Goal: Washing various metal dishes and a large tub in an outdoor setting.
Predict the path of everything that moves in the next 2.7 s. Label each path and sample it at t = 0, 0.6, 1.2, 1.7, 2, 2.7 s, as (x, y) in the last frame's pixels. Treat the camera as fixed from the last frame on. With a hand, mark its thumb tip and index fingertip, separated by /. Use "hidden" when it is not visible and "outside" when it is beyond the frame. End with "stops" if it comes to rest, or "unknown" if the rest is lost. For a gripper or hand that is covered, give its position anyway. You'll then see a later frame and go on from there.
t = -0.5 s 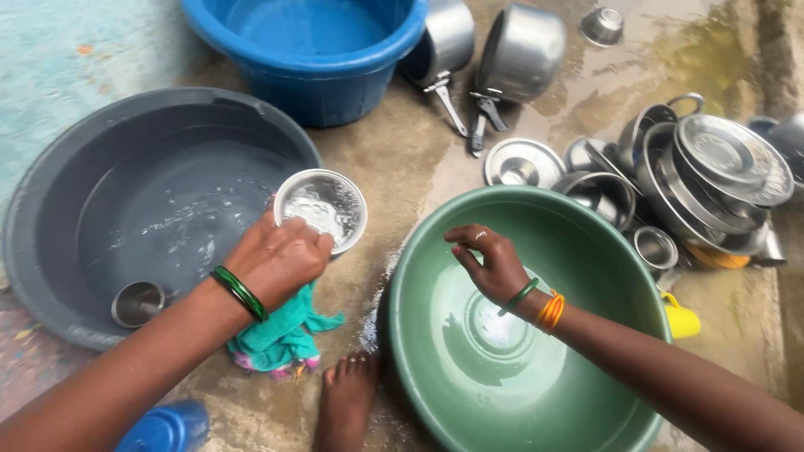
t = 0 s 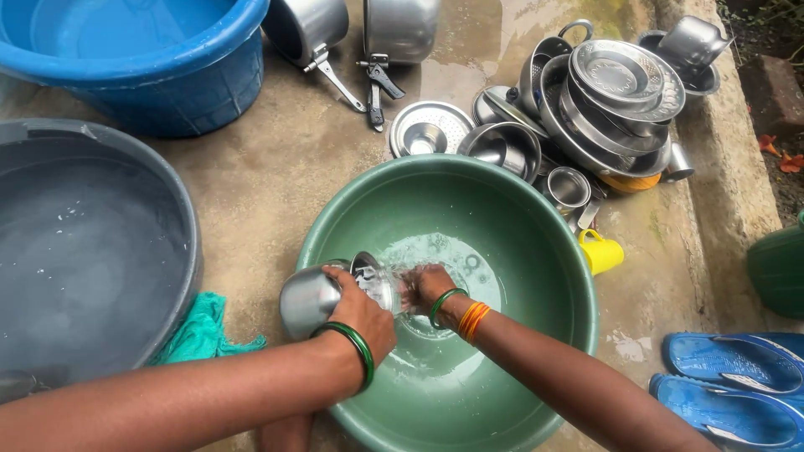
small round steel pot: (337, 299) (367, 305) (374, 306) (375, 299) (379, 308) (356, 310)
left hand: (368, 337)/(362, 328) (376, 349)/(367, 339) (367, 348)/(365, 342) (364, 346)/(358, 342) (368, 350)/(363, 345) (377, 352)/(366, 348)
right hand: (411, 268)/(401, 271) (426, 318)/(437, 278) (429, 304)/(451, 273) (445, 284)/(468, 255) (432, 328)/(434, 284) (426, 304)/(446, 272)

